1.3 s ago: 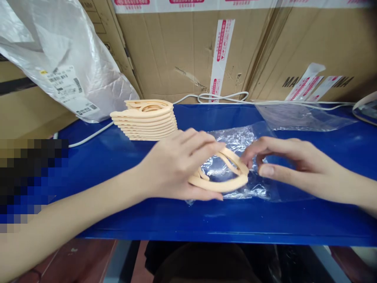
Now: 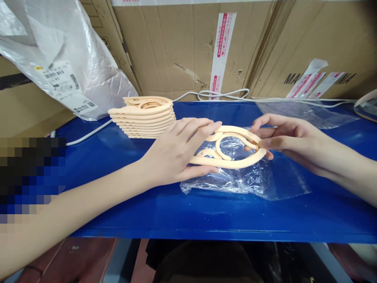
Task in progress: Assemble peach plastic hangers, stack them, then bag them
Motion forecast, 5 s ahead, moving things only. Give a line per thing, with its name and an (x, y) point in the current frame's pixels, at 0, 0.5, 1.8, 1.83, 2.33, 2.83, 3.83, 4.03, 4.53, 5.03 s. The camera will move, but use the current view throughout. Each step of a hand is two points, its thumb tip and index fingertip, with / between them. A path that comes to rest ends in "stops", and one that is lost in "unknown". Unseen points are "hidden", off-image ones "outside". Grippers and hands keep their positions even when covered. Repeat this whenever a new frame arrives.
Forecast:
peach folding plastic hanger: (227, 148) (228, 150) (300, 135) (302, 134) (279, 127) (266, 134) (253, 147) (266, 146) (278, 143) (247, 145)
clear plastic bag: (234, 165) (234, 165) (227, 160) stops
left hand: (220, 176)/(221, 127) (223, 181)/(222, 130) (216, 180)/(212, 131) (216, 180)/(213, 131) (216, 178)/(212, 136) unknown
right hand: (256, 144)/(252, 134) (252, 168)/(240, 134) unknown

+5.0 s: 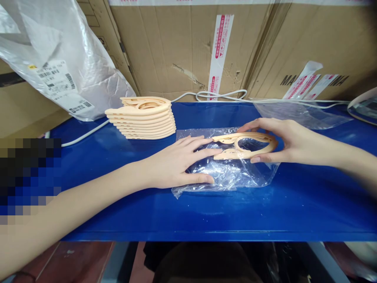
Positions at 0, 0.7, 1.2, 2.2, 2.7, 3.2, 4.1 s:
peach folding plastic hanger: (244, 145) (289, 142) (251, 143) (248, 161) (250, 165) (247, 164) (241, 162)
clear plastic bag: (224, 160) (222, 159) (221, 159) (226, 168) hidden hidden hidden
right hand: (252, 161)/(239, 134) (297, 154)/(278, 127) (257, 158)/(246, 132) (263, 161)/(241, 135) (267, 162)/(243, 139) unknown

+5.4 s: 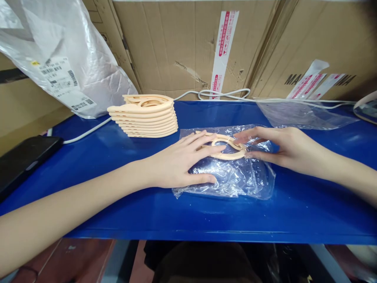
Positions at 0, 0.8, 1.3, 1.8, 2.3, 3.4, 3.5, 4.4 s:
peach folding plastic hanger: (219, 145) (217, 147) (217, 149) (214, 149) (207, 145) (205, 137) (204, 135) (203, 133)
clear plastic bag: (226, 162) (229, 163) (233, 164) (231, 164) (227, 163) (228, 155) (227, 153) (225, 151)
left hand: (217, 184)/(226, 149) (216, 177)/(218, 143) (223, 200)/(235, 162) (224, 201)/(237, 163) (223, 201)/(235, 167) (220, 184)/(221, 160) (218, 180)/(219, 159) (136, 128)/(145, 81)
right hand: (246, 157)/(235, 142) (265, 166)/(241, 133) (247, 167)/(235, 127) (241, 159)/(230, 130) (235, 151)/(228, 131) (241, 152)/(229, 134) (242, 157)/(229, 131) (249, 151)/(237, 123)

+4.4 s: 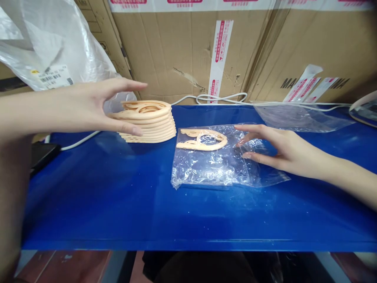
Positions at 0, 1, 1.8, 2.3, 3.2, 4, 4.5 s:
peach folding plastic hanger: (142, 110) (141, 111) (147, 97) (226, 162) (227, 159) (233, 165) (265, 132)
left hand: (134, 135)/(143, 88) (133, 128)/(137, 96) (159, 120)/(157, 82) (216, 177)/(227, 145) (215, 182)/(216, 142) (219, 182)/(223, 140) (217, 184)/(214, 128)
right hand: (247, 156)/(234, 128) (247, 157)/(233, 135) (256, 137)/(245, 126) (253, 154)/(239, 135) (249, 150)/(237, 135) (245, 188)/(230, 146) (273, 150)/(260, 108)

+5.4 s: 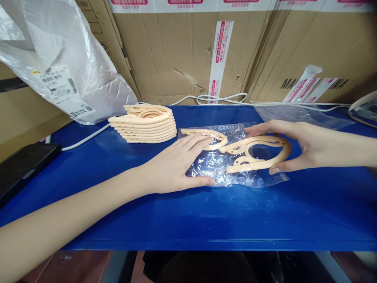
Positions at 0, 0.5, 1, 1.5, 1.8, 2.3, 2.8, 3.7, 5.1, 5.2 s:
peach folding plastic hanger: (255, 154) (233, 163) (224, 164) (222, 164) (221, 164) (211, 165) (211, 164) (204, 163) (204, 166) (204, 166)
peach folding plastic hanger: (142, 114) (142, 114) (142, 114) (142, 114) (142, 114) (142, 114) (142, 114) (142, 114) (145, 109) (148, 100)
left hand: (217, 187)/(215, 139) (216, 183)/(213, 145) (215, 182)/(214, 144) (214, 181)/(214, 145) (210, 184)/(214, 145) (211, 185)/(215, 144) (212, 180)/(214, 145) (213, 182)/(217, 145) (143, 124)/(146, 96) (154, 122)/(153, 88)
right hand: (268, 167)/(247, 133) (254, 177)/(234, 139) (245, 176)/(229, 144) (251, 172)/(234, 142) (251, 174)/(235, 157) (247, 175)/(237, 167) (240, 169)/(230, 151) (247, 147)/(240, 133) (249, 156)/(239, 144) (250, 153)/(242, 145)

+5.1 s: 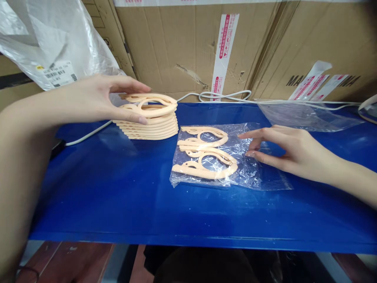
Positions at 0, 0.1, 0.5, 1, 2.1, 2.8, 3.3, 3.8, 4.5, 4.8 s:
peach folding plastic hanger: (203, 137) (203, 137) (203, 137) (203, 137) (203, 137) (203, 137) (205, 139) (220, 151) stops
peach folding plastic hanger: (205, 164) (205, 164) (205, 164) (205, 164) (205, 164) (205, 164) (207, 168) (228, 194) (230, 192) (234, 192)
peach folding plastic hanger: (146, 105) (149, 95) (229, 178) (225, 150) (244, 146) (253, 140) (260, 136) (244, 143) (224, 153) (220, 154)
clear plastic bag: (224, 156) (224, 156) (224, 156) (224, 156) (224, 156) (224, 157) (228, 160) (242, 179) (243, 178) (247, 178)
left hand: (145, 120)/(147, 92) (155, 118)/(154, 84) (225, 203)/(234, 152) (214, 173)/(217, 130) (212, 155)/(217, 129) (192, 147)/(200, 144) (200, 155)/(204, 149) (196, 156)/(207, 159) (184, 143)/(193, 148) (189, 145)/(197, 145)
right hand: (251, 155)/(241, 142) (252, 151)/(244, 143) (264, 167)/(247, 147) (261, 146)/(248, 131) (251, 172)/(259, 157) unknown

